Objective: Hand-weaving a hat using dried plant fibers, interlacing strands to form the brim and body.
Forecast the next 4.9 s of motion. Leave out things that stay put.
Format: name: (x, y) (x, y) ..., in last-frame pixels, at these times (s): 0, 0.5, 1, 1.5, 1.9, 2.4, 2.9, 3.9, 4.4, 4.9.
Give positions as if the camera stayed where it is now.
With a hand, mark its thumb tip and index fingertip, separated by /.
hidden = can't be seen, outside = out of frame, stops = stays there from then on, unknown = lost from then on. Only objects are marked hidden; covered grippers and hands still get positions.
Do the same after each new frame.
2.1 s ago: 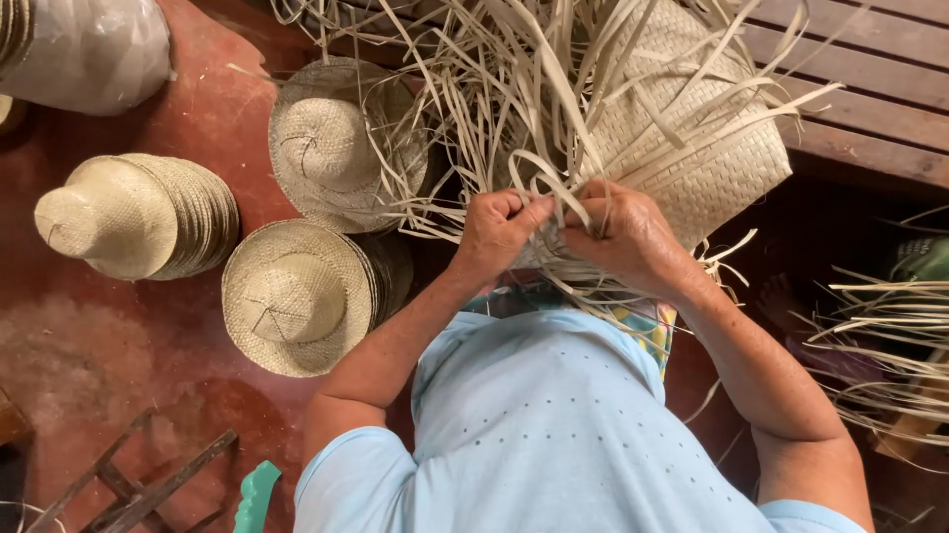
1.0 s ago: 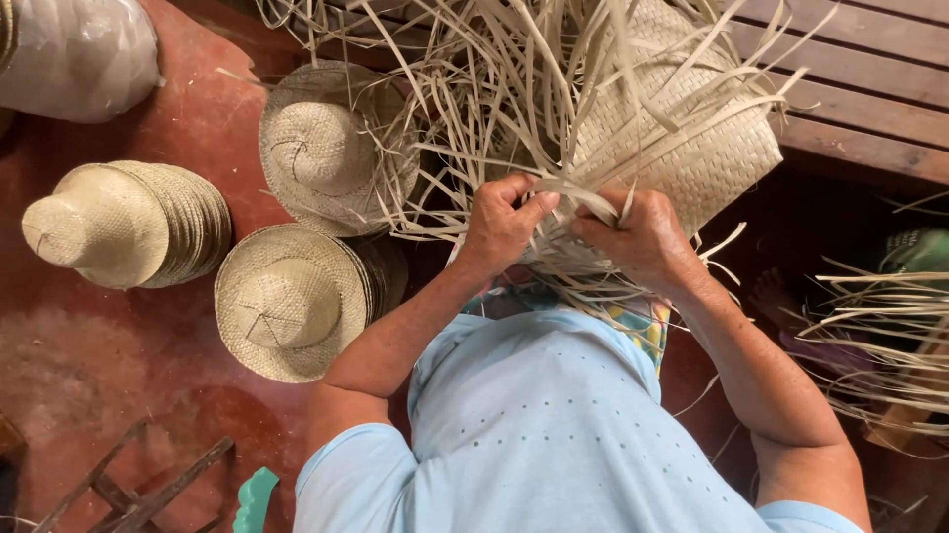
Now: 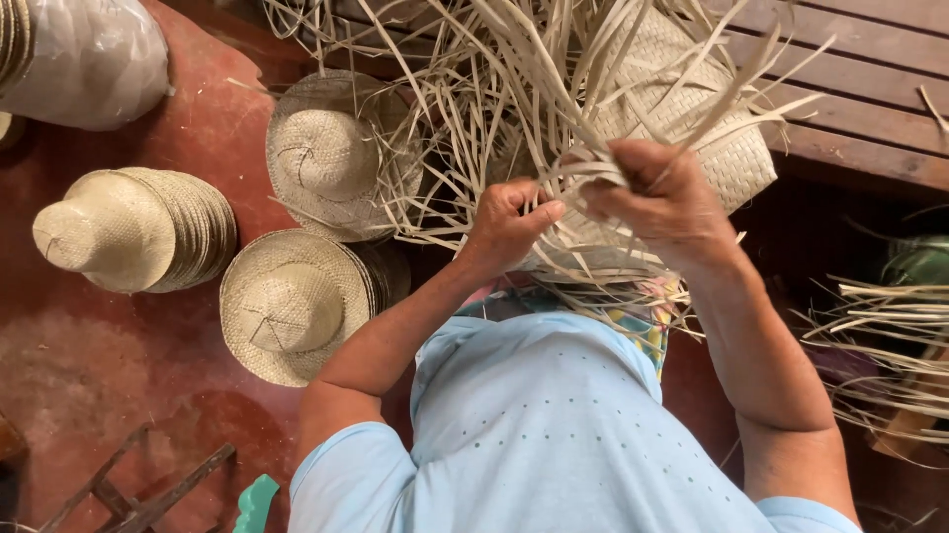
left hand: (568, 210)/(542, 229) (565, 192)/(564, 195) (579, 190)/(555, 208) (570, 194)/(551, 212) (571, 189)/(553, 200) outside/(406, 4) (539, 202)/(528, 224) (571, 215)/(539, 241) (580, 215)/(551, 240) (588, 230)/(555, 241)
right hand: (584, 196)/(585, 184) (580, 192)/(575, 191) (577, 226)/(580, 229) (697, 335)/(721, 314) (593, 267)/(601, 278) (603, 269)/(596, 283) (588, 274)/(591, 280) (511, 133)/(577, 98) (524, 151)/(571, 72) outside

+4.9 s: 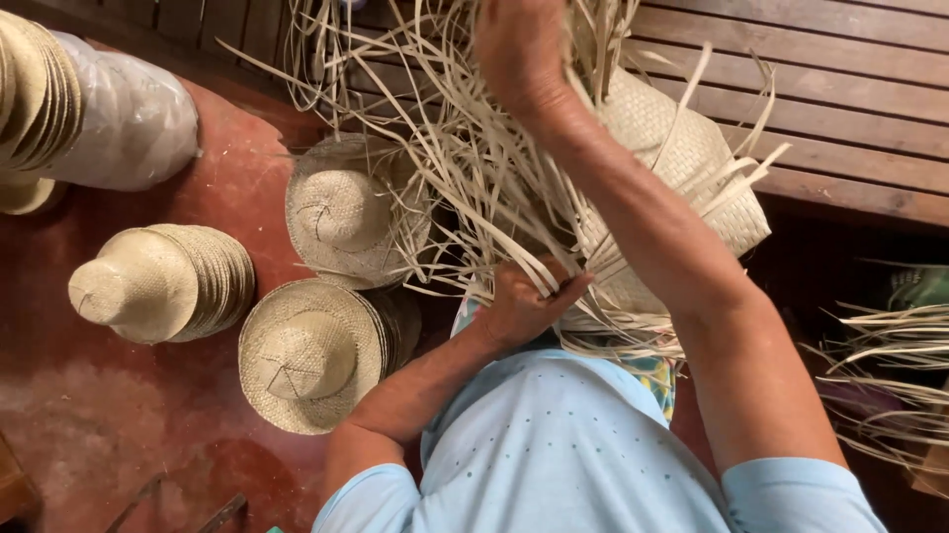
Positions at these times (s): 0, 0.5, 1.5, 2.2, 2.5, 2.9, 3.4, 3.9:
left hand: (591, 278)/(560, 288) (577, 257)/(557, 260) (548, 258)/(533, 247) (567, 237)/(535, 244) (561, 237)/(532, 242) (551, 222)/(522, 209) (568, 252)/(578, 216) (397, 215)/(318, 212)
right hand: outside (550, 54)/outside (572, 295)/(592, 308) (564, 245)/(553, 228) (576, 236)/(554, 223) (584, 240)/(587, 229) (581, 241)/(573, 230) (568, 250)/(573, 234)

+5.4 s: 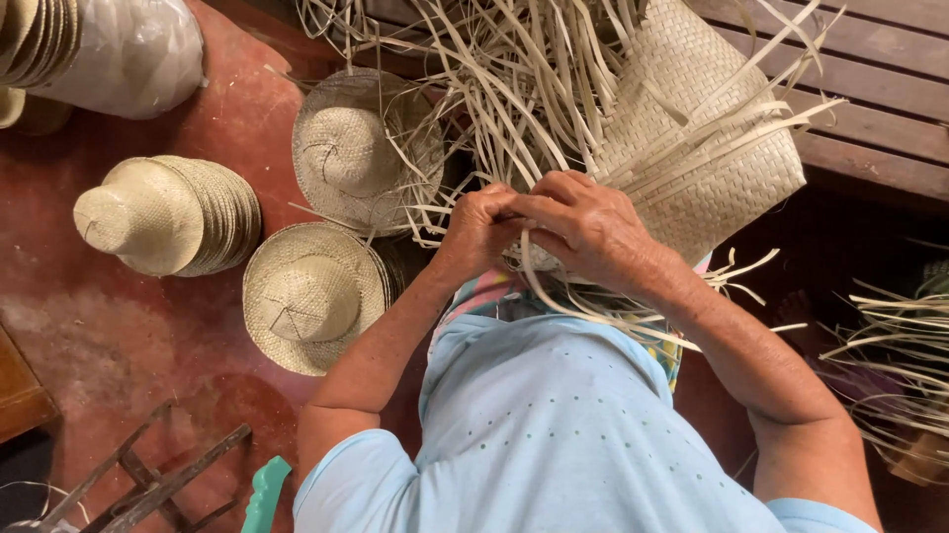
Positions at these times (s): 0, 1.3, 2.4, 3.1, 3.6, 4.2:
left hand: (531, 220)/(543, 208) (538, 212)/(538, 223) (551, 204)/(544, 220) (552, 211)/(554, 215) (561, 213)/(554, 213) (553, 205)/(548, 218)
right hand: (524, 231)/(512, 207) (814, 134)/(793, 149) (556, 263)/(543, 272) (553, 253)/(565, 258) (582, 209)/(560, 194) (556, 201)/(566, 194)

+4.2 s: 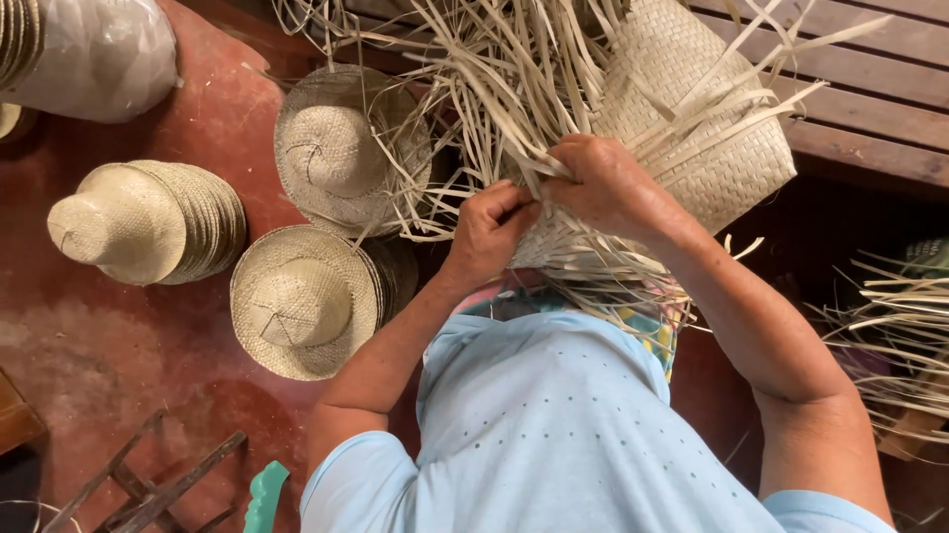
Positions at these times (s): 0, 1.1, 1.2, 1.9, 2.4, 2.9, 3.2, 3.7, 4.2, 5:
left hand: (543, 203)/(538, 216) (547, 204)/(517, 232) (553, 204)/(521, 234) (560, 203)/(539, 230) (560, 203)/(543, 233) (570, 211)/(536, 232) (570, 197)/(555, 196) (580, 192)/(568, 212) (575, 193)/(557, 225) (582, 195)/(560, 214)
right hand: (546, 199)/(556, 191) (583, 234)/(590, 223) (568, 239)/(581, 224) (575, 198)/(556, 193) (564, 194)/(571, 190) (568, 250)/(569, 233) (581, 210)/(607, 215) (581, 210)/(603, 212) (583, 218)/(614, 223) (598, 195)/(596, 205)

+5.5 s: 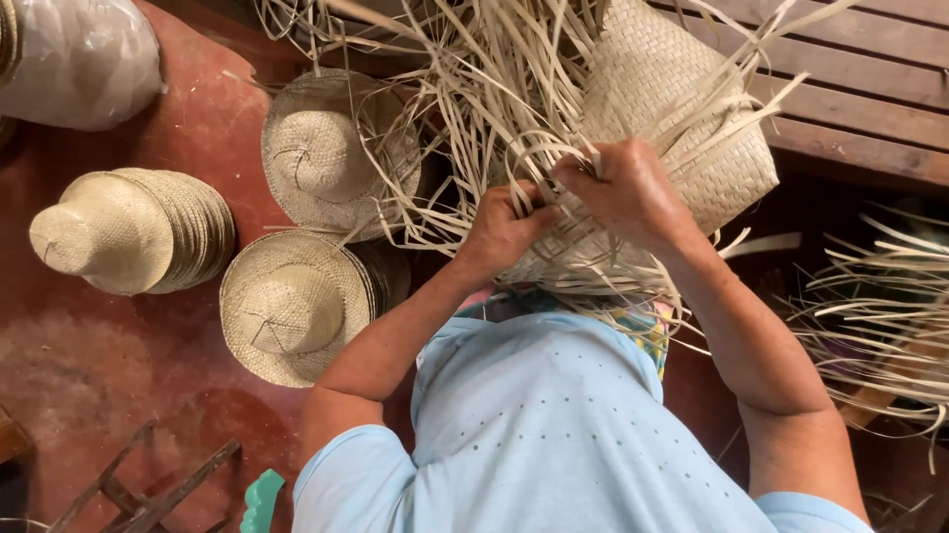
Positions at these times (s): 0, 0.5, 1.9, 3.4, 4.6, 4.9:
left hand: (570, 213)/(548, 230) (564, 195)/(543, 229) (396, 18)/(403, 43) (547, 206)/(548, 188) (519, 205)/(504, 213) (517, 224)/(516, 223)
right hand: (562, 189)/(572, 195) (581, 207)/(587, 212) (608, 269)/(602, 285) (558, 192)/(555, 179) (558, 226)/(569, 230) (557, 228)/(564, 231)

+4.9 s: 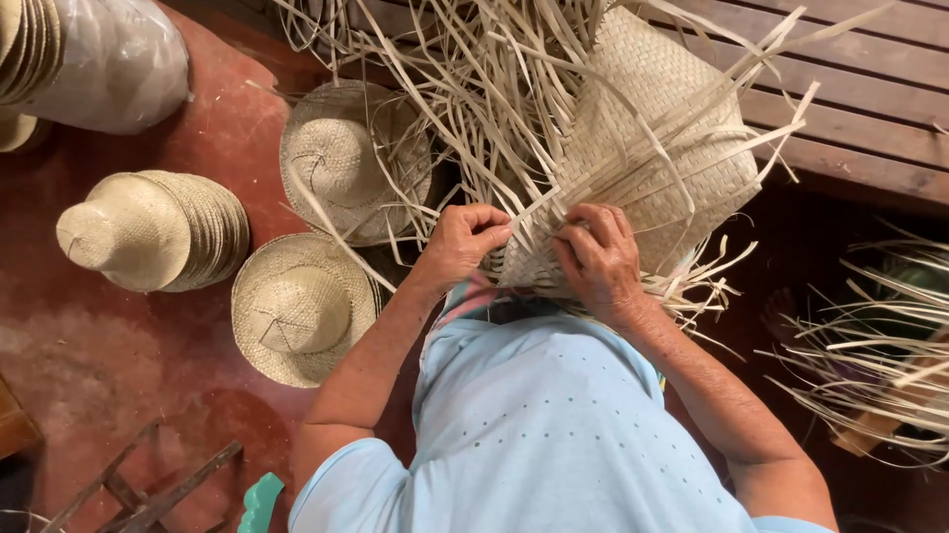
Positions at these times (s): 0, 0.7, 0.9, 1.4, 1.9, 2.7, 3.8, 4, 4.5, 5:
left hand: (516, 230)/(516, 229) (520, 226)/(522, 223) (516, 228)/(522, 224) (528, 232)/(518, 226) (519, 219)/(519, 228) (521, 219)/(520, 234) (532, 215)/(523, 232) stops
right hand: (554, 234)/(560, 237) (537, 252)/(525, 219) (527, 229)/(511, 230) (542, 195)/(537, 198) (623, 184)/(590, 185) (516, 228)/(517, 210) (534, 234)/(544, 263) (538, 256)/(544, 263) (549, 193)/(530, 173) (536, 213)/(537, 199)

